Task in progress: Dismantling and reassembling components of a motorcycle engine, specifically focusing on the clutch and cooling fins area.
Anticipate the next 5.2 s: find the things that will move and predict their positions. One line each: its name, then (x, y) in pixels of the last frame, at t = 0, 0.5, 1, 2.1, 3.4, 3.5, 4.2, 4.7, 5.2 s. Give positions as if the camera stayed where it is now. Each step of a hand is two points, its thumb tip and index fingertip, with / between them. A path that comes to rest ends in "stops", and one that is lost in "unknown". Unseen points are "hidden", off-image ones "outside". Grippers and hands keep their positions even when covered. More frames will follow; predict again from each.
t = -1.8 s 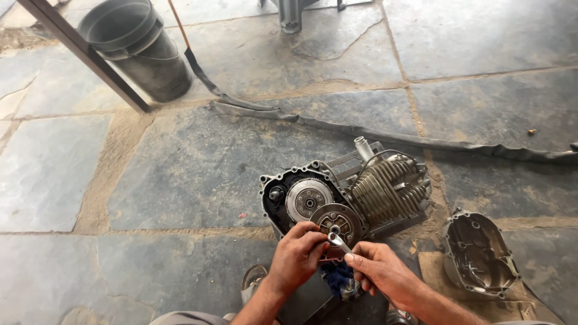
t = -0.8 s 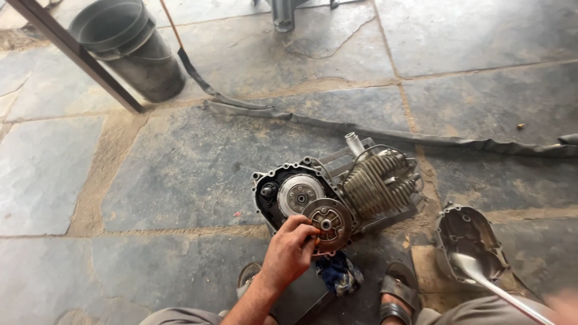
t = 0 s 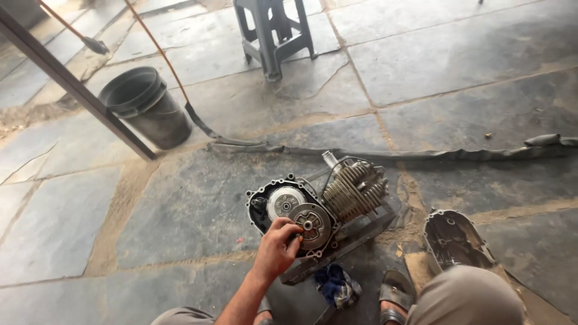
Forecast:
silver ring spanner: hidden hidden hidden (343, 250) (352, 231) (348, 232) (349, 225) (349, 221) (330, 233)
left hand: (298, 237)/(299, 228) (303, 238)/(302, 230) (296, 228)/(295, 221) (308, 228)/(306, 222) (294, 225)/(285, 219) (295, 227)/(289, 220) (297, 225)/(291, 219) (296, 229)/(289, 222) (300, 227)/(285, 224)
right hand: (514, 193)/(498, 211) outside/(572, 235) outside (339, 254)/(349, 257) (347, 243)/(345, 253) (344, 244)/(344, 254) (399, 204)/(383, 220) (357, 230)/(349, 241) (338, 237)/(332, 248)

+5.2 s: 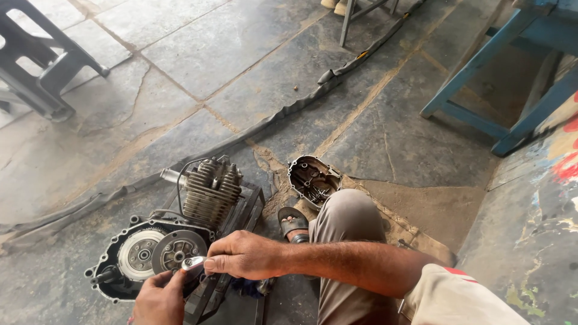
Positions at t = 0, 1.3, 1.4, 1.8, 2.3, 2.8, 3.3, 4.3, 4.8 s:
silver ring spanner: (199, 263) (216, 251) (216, 249) (220, 243) (224, 235) (206, 238) (196, 254) (209, 213) (232, 238)
left hand: (183, 271)/(168, 279) (181, 269)/(173, 271) (180, 271)/(174, 271) (187, 273)/(180, 272) (183, 273)/(182, 270) (195, 263)/(191, 261) (186, 262)/(184, 258) (123, 293)/(123, 280) (135, 284)/(134, 272)
right hand: (206, 263)/(211, 274) (222, 256)/(222, 269) (223, 255)/(224, 268) (227, 248)/(227, 261) (222, 242)/(221, 252) (206, 261)/(200, 255) (189, 265)/(185, 261) (201, 232)/(203, 230) (197, 256)/(208, 247)

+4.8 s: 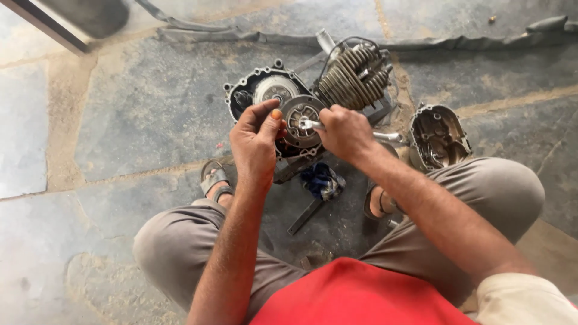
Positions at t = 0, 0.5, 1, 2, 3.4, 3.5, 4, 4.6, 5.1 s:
silver ring spanner: (352, 132) (353, 135) (339, 129) (343, 131) (347, 131) (344, 133) stops

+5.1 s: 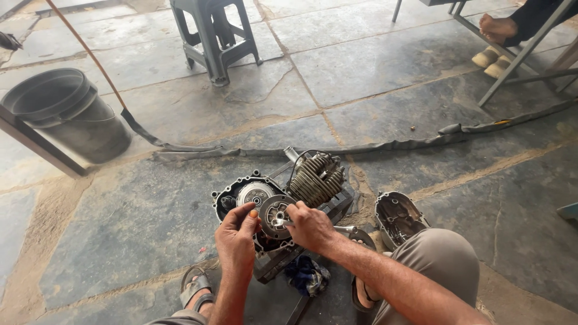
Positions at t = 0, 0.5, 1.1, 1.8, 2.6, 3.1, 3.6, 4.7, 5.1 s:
silver ring spanner: (314, 227) (314, 223) (318, 224) (318, 224) (315, 227) (317, 225) (316, 226) (313, 221) (294, 206)
left hand: (253, 213)/(254, 206) (254, 214)/(256, 204) (256, 214)/(258, 205) (256, 214)/(258, 205) (261, 215)/(263, 208) (261, 216)/(262, 208) (261, 217)/(262, 209) (269, 220)/(270, 212) (275, 225)/(278, 218)

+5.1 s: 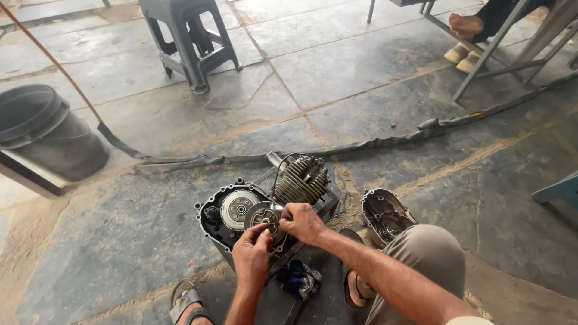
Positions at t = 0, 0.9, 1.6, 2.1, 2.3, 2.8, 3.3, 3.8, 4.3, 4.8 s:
silver ring spanner: (284, 210) (290, 229) (290, 243) (294, 228) (291, 234) (293, 234) (291, 236) (293, 228) (297, 227) (290, 244)
left hand: (266, 231)/(268, 223) (275, 239)/(281, 237) (276, 242)/(284, 241) (279, 234)/(288, 227) (281, 234)/(289, 227) (281, 237)/(287, 229) (279, 235)/(284, 229) (274, 233)/(282, 232) (281, 237)/(287, 236) (283, 239)/(290, 235)
right hand: (283, 221)/(288, 219) (279, 250)/(286, 242) (277, 247)/(285, 245) (287, 237)/(298, 232) (286, 237)/(299, 236) (285, 242)/(297, 239) (284, 250)/(285, 234) (283, 237)/(283, 240) (286, 243)/(287, 243) (289, 246)/(283, 239)

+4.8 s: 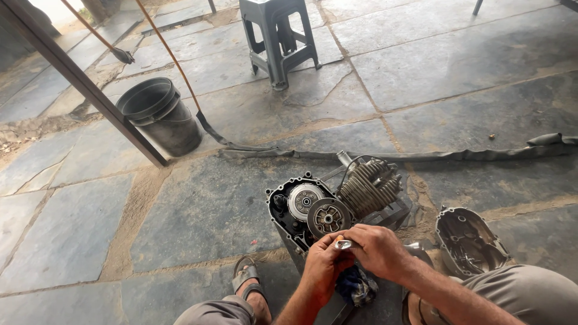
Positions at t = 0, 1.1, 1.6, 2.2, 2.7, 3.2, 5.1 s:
silver ring spanner: (350, 245) (362, 215) (350, 210) (350, 213) (355, 215) stops
left hand: (343, 239)/(351, 235) (295, 213)/(296, 206) (293, 204)/(292, 199) stops
right hand: (348, 246)/(344, 238) (323, 210)/(340, 207) (328, 202)/(328, 203) (326, 208)/(329, 206) (328, 208)/(332, 206) (322, 214)/(332, 208) (325, 214)/(330, 210)

